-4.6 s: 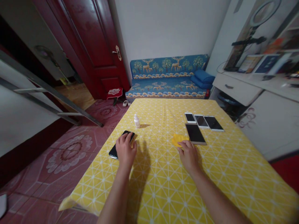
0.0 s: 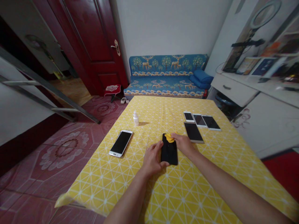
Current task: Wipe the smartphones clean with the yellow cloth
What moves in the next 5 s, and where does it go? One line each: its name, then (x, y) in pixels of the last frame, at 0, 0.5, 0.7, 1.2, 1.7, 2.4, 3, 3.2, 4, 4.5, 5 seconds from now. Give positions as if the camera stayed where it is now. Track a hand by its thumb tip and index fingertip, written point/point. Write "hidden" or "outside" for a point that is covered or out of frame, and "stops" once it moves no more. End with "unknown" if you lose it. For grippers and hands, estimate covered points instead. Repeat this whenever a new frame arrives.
black smartphone: (170, 149) (170, 148) (170, 149) (170, 150) (169, 148) (170, 149) (170, 149) (171, 149) (171, 147) (168, 140) (167, 139)
yellow cloth: (170, 138) (172, 158) (170, 151) (164, 137) (166, 148) (169, 160) (174, 149) (171, 139) (172, 133) (173, 138) (177, 152)
left hand: (170, 165)/(163, 142) (169, 165)/(162, 141) (170, 165)/(164, 142) (170, 165)/(160, 138) (170, 166)/(157, 137) (172, 177)/(164, 140) (172, 167)/(165, 141) (172, 167)/(163, 139) (169, 162)/(167, 140) (169, 152)/(163, 132) (170, 152)/(163, 134)
right hand: (175, 138)/(169, 137) (180, 163)/(170, 161) (178, 154)/(169, 152) (169, 136)/(164, 138) (171, 153)/(161, 150) (179, 169)/(165, 164) (183, 152)/(172, 147) (177, 141)/(169, 138) (177, 134)/(172, 132) (178, 141)/(173, 137) (183, 157)/(175, 153)

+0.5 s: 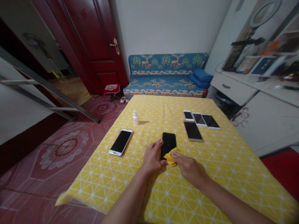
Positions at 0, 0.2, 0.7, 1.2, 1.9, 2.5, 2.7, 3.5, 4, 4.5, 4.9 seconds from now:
black smartphone: (169, 147) (169, 148) (169, 148) (169, 147) (170, 148) (170, 148) (170, 148) (170, 146) (168, 139) (167, 138) (164, 137)
yellow cloth: (172, 156) (170, 149) (164, 136) (165, 146) (168, 158) (174, 148) (171, 138) (172, 132) (173, 137) (176, 150) (174, 145)
left hand: (169, 164)/(162, 140) (170, 163)/(163, 141) (169, 163)/(160, 137) (169, 164)/(157, 135) (172, 175)/(164, 139) (172, 165)/(164, 140) (171, 165)/(163, 138) (169, 160)/(166, 139) (169, 151)/(163, 131) (170, 151)/(163, 132) (171, 150)/(164, 140)
right hand: (180, 161)/(170, 159) (178, 152)/(168, 151) (168, 135)/(164, 137) (170, 151)/(160, 149) (178, 167)/(165, 163) (183, 151)/(172, 146) (176, 139)/(168, 137) (176, 133)/(171, 130) (178, 139)/(172, 136) (182, 155)/(174, 151) (180, 150)/(172, 145)

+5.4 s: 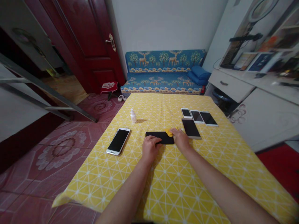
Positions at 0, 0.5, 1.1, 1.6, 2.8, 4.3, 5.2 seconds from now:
yellow cloth: (170, 133) (172, 139) (170, 133) (172, 140) (167, 128) (166, 131) (167, 147)
right hand: (175, 135)/(167, 131) (177, 142)/(170, 139) (175, 135)/(169, 131) (177, 142)/(170, 140) (170, 130)/(167, 131) (171, 131)/(167, 131) (171, 150)/(166, 148)

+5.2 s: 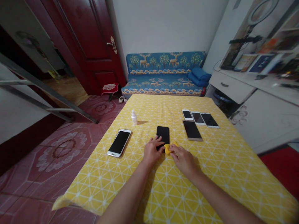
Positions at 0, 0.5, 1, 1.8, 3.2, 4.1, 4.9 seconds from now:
black smartphone: (163, 139) (162, 137) (158, 138) (158, 140) (158, 140) (158, 140) (169, 142)
yellow cloth: (168, 149) (169, 147) (171, 135) (170, 131) (170, 133) (174, 140) (173, 132)
left hand: (163, 148)/(166, 143) (164, 148)/(166, 142) (164, 148)/(169, 145) (161, 148)/(168, 147) (160, 148)/(168, 149) (163, 145)/(159, 137) (171, 155)/(168, 145)
right hand: (172, 153)/(168, 150) (170, 150)/(169, 149) (173, 135)/(172, 136) (171, 130)/(169, 129) (172, 135)/(170, 133) (173, 142)/(172, 140) (176, 135)/(171, 131)

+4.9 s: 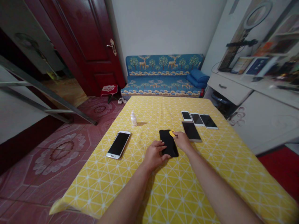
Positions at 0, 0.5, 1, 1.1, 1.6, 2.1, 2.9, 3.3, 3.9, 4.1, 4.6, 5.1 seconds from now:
black smartphone: (168, 143) (168, 143) (169, 143) (168, 143) (170, 143) (165, 143) (162, 142) (159, 141) (161, 143) (166, 146) (173, 153) (170, 148)
yellow cloth: (172, 133) (178, 153) (173, 135) (171, 132) (169, 131) (173, 139) (176, 137) (174, 145) (172, 135) (171, 133) (171, 133) (174, 133)
left hand: (170, 157)/(167, 147) (170, 156)/(167, 147) (170, 156)/(167, 147) (170, 156)/(168, 147) (168, 157)/(174, 150) (167, 153)/(166, 144) (163, 149)/(164, 141) (163, 148)/(163, 140) (163, 150)/(165, 145) (166, 152)/(168, 149) (174, 173)/(176, 156) (174, 166)/(171, 150)
right hand: (175, 137)/(171, 133) (181, 157)/(175, 152) (176, 138)/(171, 134) (175, 135)/(170, 131) (172, 132)/(167, 129) (177, 141)/(171, 138) (180, 140)/(174, 136) (179, 150)/(172, 147) (176, 137)/(171, 136) (175, 136)/(170, 134) (175, 135)/(170, 134) (179, 134)/(173, 133)

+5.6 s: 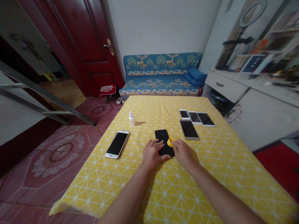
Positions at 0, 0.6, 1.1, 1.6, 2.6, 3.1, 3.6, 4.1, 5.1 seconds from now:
black smartphone: (164, 142) (164, 143) (162, 142) (157, 140) (159, 144) (159, 144) (158, 144) (161, 145) (167, 147)
yellow cloth: (171, 142) (171, 146) (170, 145) (172, 139) (172, 140) (170, 148) (164, 139) (168, 136) (165, 135)
left hand: (171, 158)/(166, 145) (171, 158)/(167, 145) (163, 148)/(164, 144) (162, 148)/(161, 144) (165, 151)/(161, 138) (165, 150)/(161, 139) (161, 150)/(160, 137) (162, 149)/(160, 140) (168, 165)/(162, 136)
right hand: (176, 146)/(170, 144) (175, 150)/(170, 149) (169, 155)/(167, 143) (171, 143)/(169, 138) (175, 144)/(171, 140) (175, 154)/(168, 151) (167, 144)/(162, 142) (172, 142)/(166, 140) (167, 139)/(163, 141)

